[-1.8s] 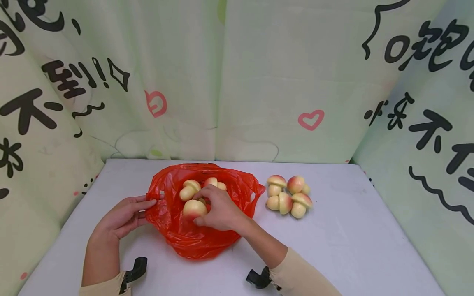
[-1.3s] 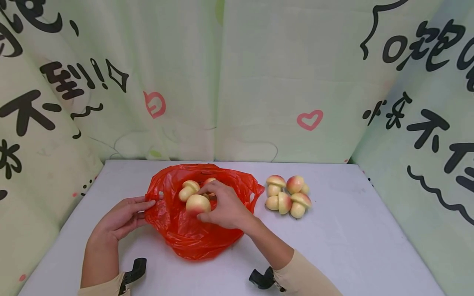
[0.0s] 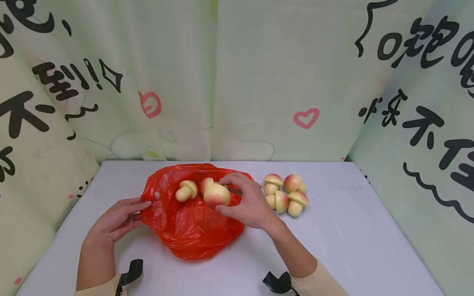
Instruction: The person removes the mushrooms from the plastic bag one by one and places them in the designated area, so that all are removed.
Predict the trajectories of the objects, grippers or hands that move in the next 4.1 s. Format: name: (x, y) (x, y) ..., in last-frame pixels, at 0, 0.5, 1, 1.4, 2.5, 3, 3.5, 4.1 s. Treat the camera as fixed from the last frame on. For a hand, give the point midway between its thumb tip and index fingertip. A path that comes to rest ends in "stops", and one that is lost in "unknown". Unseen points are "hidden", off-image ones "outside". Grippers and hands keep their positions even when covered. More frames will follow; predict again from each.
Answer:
toy mushroom with pink cap: (217, 196) (232, 192) (245, 187) (255, 183) (275, 187) (273, 199) (266, 212) (262, 218)
right hand: (224, 195) (238, 190) (253, 185) (262, 181) (280, 186) (277, 199) (270, 211) (265, 217)

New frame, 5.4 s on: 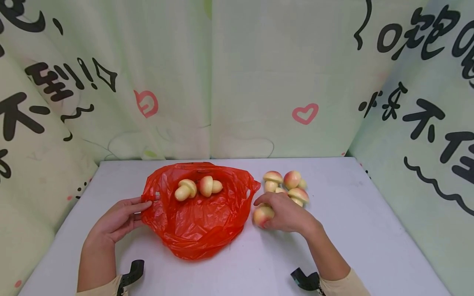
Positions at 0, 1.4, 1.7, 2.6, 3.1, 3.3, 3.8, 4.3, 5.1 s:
right hand: (265, 213) (260, 190) (256, 183) (229, 175) (217, 178) (215, 180) (212, 184) (211, 185) (208, 186)

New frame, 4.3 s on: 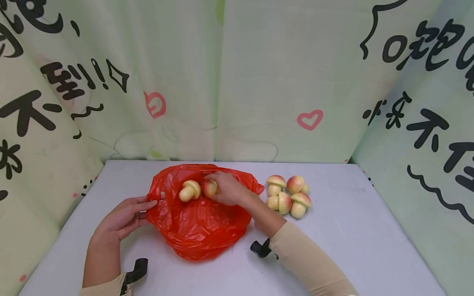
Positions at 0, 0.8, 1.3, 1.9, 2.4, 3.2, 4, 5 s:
toy mushroom with pink cap: (210, 188) (209, 189) (208, 189) (208, 192) (209, 192) (218, 195) (231, 195) (255, 192)
right hand: (215, 187) (212, 187) (212, 187) (212, 191) (214, 190) (222, 192) (233, 194) (257, 191)

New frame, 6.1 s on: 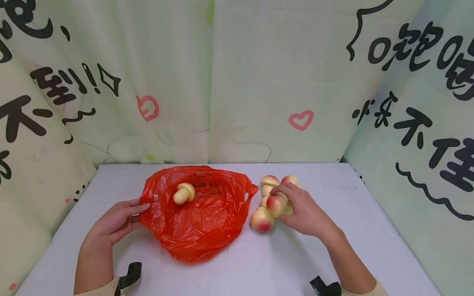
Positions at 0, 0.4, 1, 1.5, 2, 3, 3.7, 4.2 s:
toy mushroom with pink cap: (278, 205) (282, 209) (285, 217) (286, 221) stops
right hand: (280, 203) (284, 208) (286, 215) (284, 218) (286, 218) (289, 220) stops

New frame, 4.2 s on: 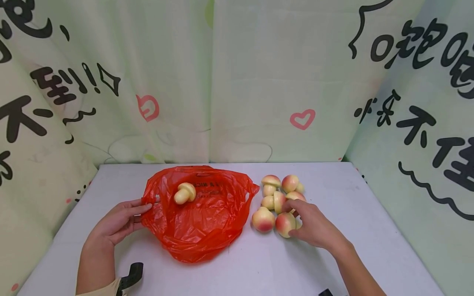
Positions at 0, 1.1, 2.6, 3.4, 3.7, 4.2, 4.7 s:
right hand: (290, 222) (281, 194) (246, 181) (227, 178) (220, 179) (210, 183) (201, 189)

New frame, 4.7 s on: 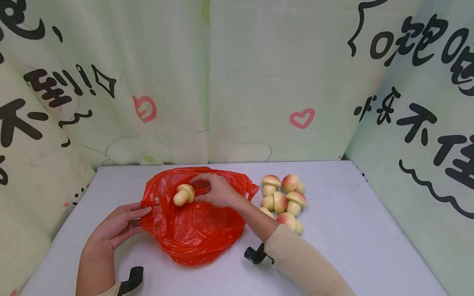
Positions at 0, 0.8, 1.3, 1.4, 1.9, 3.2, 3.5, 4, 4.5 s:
toy mushroom with pink cap: (184, 195) (184, 194) (183, 195) (183, 195) (184, 195) (191, 199) (195, 199) (200, 200) (209, 204)
right hand: (200, 190) (191, 192) (189, 192) (189, 192) (189, 193) (198, 197) (202, 197) (207, 197) (216, 201)

